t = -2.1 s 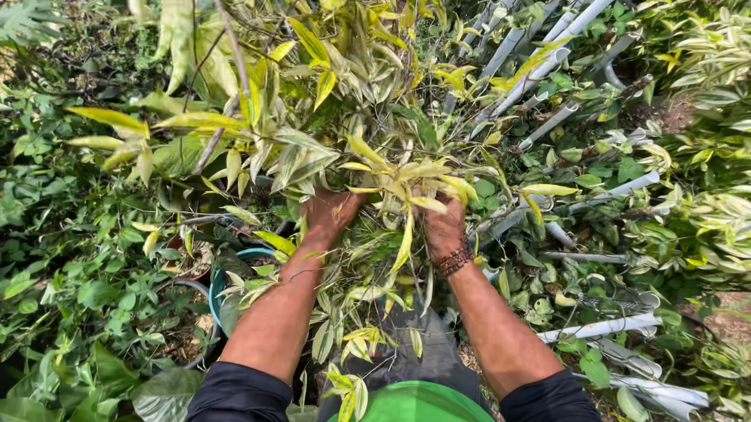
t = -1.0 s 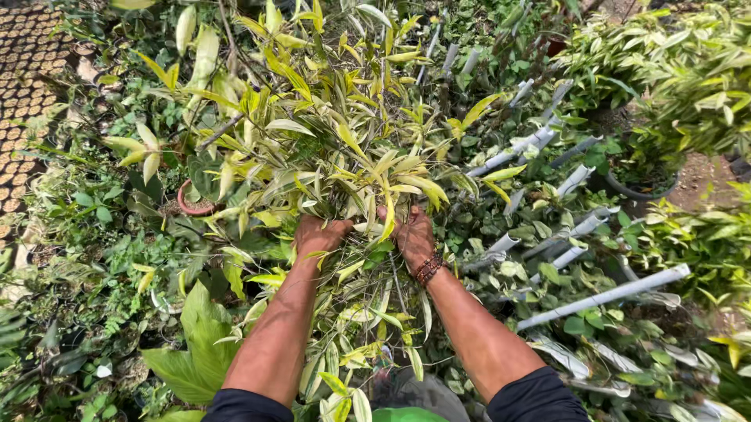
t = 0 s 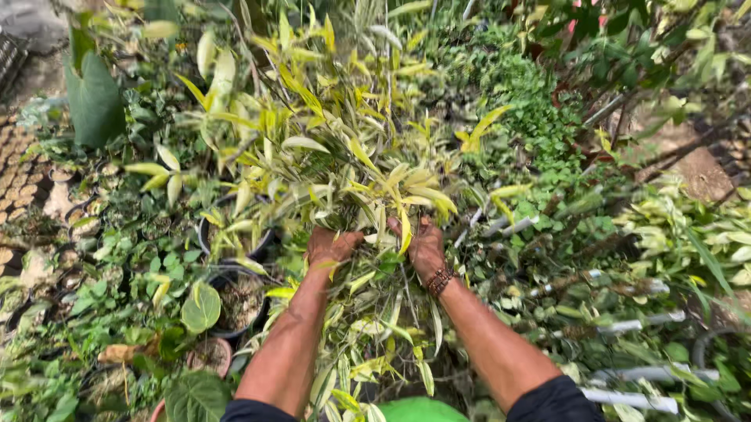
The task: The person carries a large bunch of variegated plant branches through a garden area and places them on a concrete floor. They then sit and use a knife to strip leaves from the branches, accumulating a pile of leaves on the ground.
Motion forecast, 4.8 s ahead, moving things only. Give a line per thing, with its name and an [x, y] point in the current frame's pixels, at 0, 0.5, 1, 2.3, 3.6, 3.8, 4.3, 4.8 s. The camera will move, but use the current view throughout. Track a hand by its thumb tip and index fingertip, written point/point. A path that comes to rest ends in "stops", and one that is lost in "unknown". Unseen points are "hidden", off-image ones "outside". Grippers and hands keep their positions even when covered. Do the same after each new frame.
bunch of variegated leafy branches: [340, 170] [342, 173] [309, 171] [417, 152] [412, 145] [418, 148] [440, 153] [416, 155]
left hand: [361, 233]/[336, 239] [368, 238]/[341, 248] [329, 240]/[313, 245] [424, 214]/[407, 219] [420, 216]/[404, 222] [421, 218]/[407, 224] [439, 215]/[429, 221] [423, 205]/[412, 214]
right hand: [393, 225]/[399, 226] [402, 229]/[425, 237] [375, 221]/[377, 214] [470, 204]/[472, 196] [471, 198]/[478, 188] [478, 204]/[483, 196] [494, 203]/[504, 210] [474, 195]/[481, 196]

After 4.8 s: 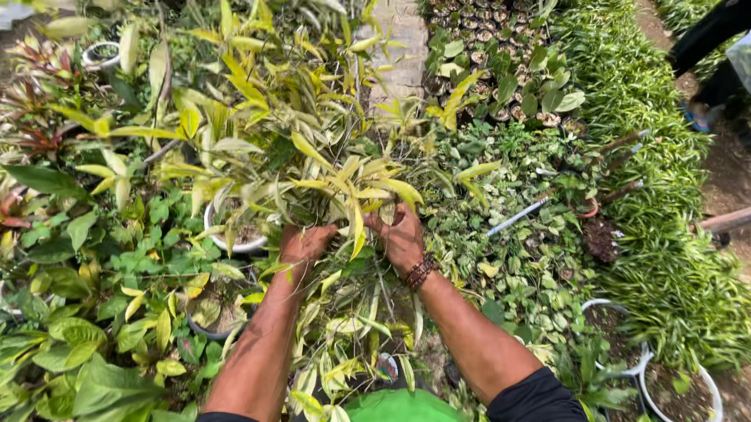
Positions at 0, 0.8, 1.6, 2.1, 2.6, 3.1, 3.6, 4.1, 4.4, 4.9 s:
bunch of variegated leafy branches: [311, 158] [323, 139] [318, 136] [338, 126] [323, 129] [323, 136] [319, 143] [330, 151] [346, 137] [321, 115]
left hand: [330, 213]/[327, 219] [337, 215]/[328, 219] [338, 206]/[332, 217] [345, 198]/[351, 199] [337, 191]/[330, 200] [336, 216]/[330, 218] [333, 205]/[328, 204] [339, 218]/[322, 214] [352, 212]/[332, 206] [343, 189]/[332, 175]
right hand: [364, 209]/[384, 207] [371, 205]/[382, 195] [363, 192]/[389, 176] [385, 182]/[400, 180] [366, 180]/[381, 164] [383, 211]/[389, 202] [370, 202]/[384, 192] [374, 211]/[381, 203] [380, 214]/[393, 214] [366, 180]/[382, 167]

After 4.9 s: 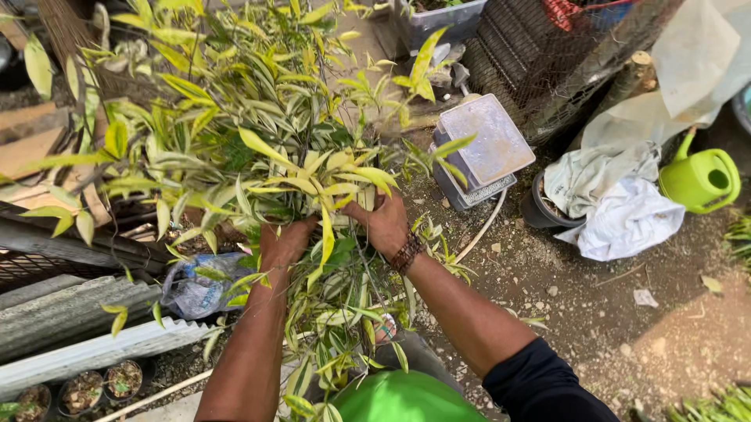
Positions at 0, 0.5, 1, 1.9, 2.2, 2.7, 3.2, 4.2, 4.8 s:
bunch of variegated leafy branches: [276, 147] [270, 134] [276, 144] [285, 146] [292, 147] [324, 108] [389, 56] [363, 125] [366, 124]
left hand: [322, 216]/[305, 202] [319, 206]/[314, 203] [320, 206]/[308, 204] [327, 200]/[312, 195] [327, 209]/[316, 196] [359, 153]/[345, 167] [424, 82]/[414, 96] [380, 179]/[363, 185] [419, 223]/[411, 225]
right hand: [344, 205]/[357, 185] [344, 193]/[360, 171] [344, 188]/[354, 169] [353, 191]/[370, 169] [358, 191]/[377, 168] [392, 110]/[392, 105] [441, 55]/[438, 47] [410, 130]/[414, 124] [427, 172]/[425, 173]

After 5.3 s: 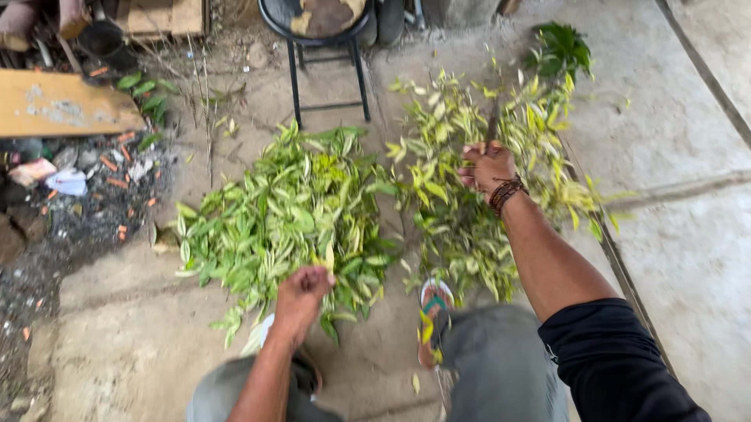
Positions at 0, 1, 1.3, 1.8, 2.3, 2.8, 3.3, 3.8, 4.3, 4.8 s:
brown-handled cutting shears: [489, 138] [440, 151] [314, 263] [272, 280] [297, 248] [302, 239] [301, 239] [299, 240] [289, 265] [289, 263]
thin branch with yellow-green leaves: hidden [415, 98] [249, 235] [200, 233] [164, 256] [177, 259] [174, 266] [167, 269] [163, 272] [173, 267]
left hand: [333, 275]/[327, 268] [309, 261]/[306, 252] [262, 279]/[261, 265] [223, 277]/[227, 275] [169, 308]/[173, 307] [185, 300]/[191, 300] [188, 306]/[192, 305] [187, 301]/[191, 302] [197, 291]/[203, 294] [209, 289]/[215, 291]
right hand: [471, 148]/[471, 147] [408, 171]/[413, 162] [293, 286]/[290, 275] [268, 300]/[264, 287] [294, 258]/[313, 265] [303, 244]/[309, 240] [298, 247]/[311, 249] [293, 247]/[315, 254] [289, 271]/[302, 270] [288, 269]/[300, 266]

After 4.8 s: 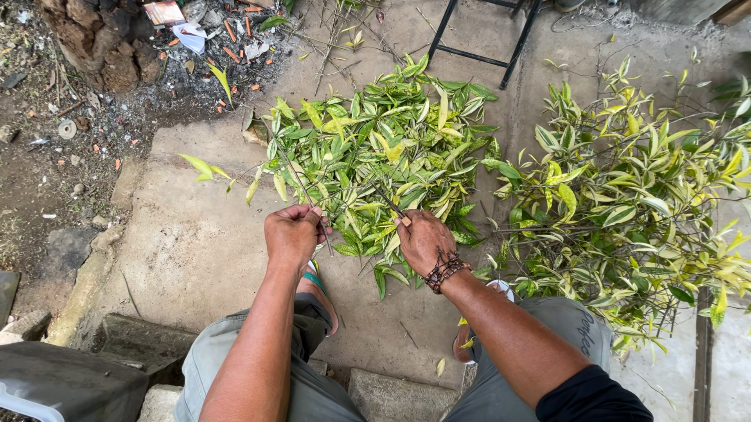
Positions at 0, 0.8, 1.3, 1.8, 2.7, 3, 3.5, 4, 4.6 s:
brown-handled cutting shears: [399, 213] [412, 200] [393, 213] [400, 204] [402, 205] [406, 204] [406, 205] [413, 197] [403, 204]
thin branch with yellow-green leaves: [293, 170] [275, 165] [289, 165] [281, 162] [289, 154] [304, 157] [304, 157] [281, 151] [278, 150]
left hand: [318, 207]/[322, 211] [300, 204]/[304, 207] [307, 206]/[312, 209] [311, 207]/[315, 211] [301, 199]/[306, 199] [310, 203]/[316, 204] [311, 205]/[317, 205] [291, 199]/[296, 199] [288, 200]/[294, 199]
right hand: [398, 220]/[406, 220] [404, 207]/[410, 223] [389, 219]/[384, 231] [393, 207]/[394, 230] [400, 214]/[410, 223] [410, 213]/[417, 208] [408, 211]/[420, 216] [408, 204]/[417, 228] [400, 209]/[408, 225]

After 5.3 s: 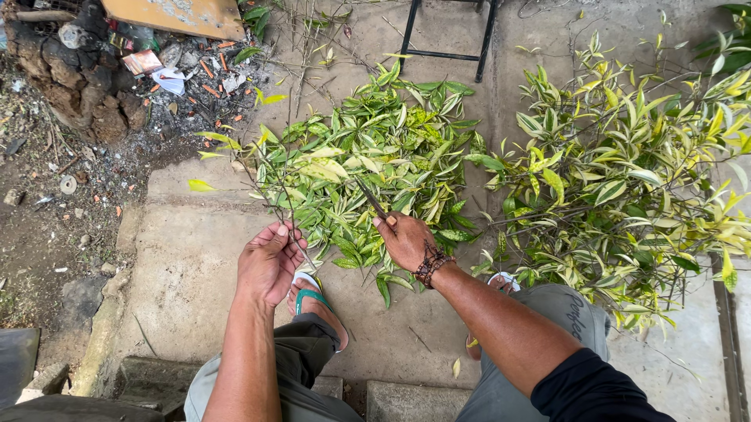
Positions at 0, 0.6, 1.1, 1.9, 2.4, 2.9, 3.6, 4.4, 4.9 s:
brown-handled cutting shears: [381, 213] [382, 210] [379, 212] [365, 235] [364, 232] [380, 217] [378, 222] [382, 220] [385, 217]
thin branch with yellow-green leaves: [268, 178] [264, 177] [253, 185] [252, 183] [282, 167] [313, 174] [332, 176] [337, 176] [359, 175]
left hand: [284, 228]/[289, 226] [285, 226]/[291, 224] [283, 224]/[288, 222] [296, 222]/[302, 221] [304, 224]/[301, 219] [333, 229]/[328, 224] [346, 230]/[341, 227] [346, 231]/[345, 229] [350, 235]/[349, 233]
right hand: [376, 220]/[389, 233] [378, 215]/[395, 233] [374, 219]/[388, 228] [360, 243]/[372, 241] [359, 239]/[374, 246] [380, 227]/[386, 213] [377, 230]/[386, 222] [376, 232]/[383, 250] [380, 223]/[380, 239]

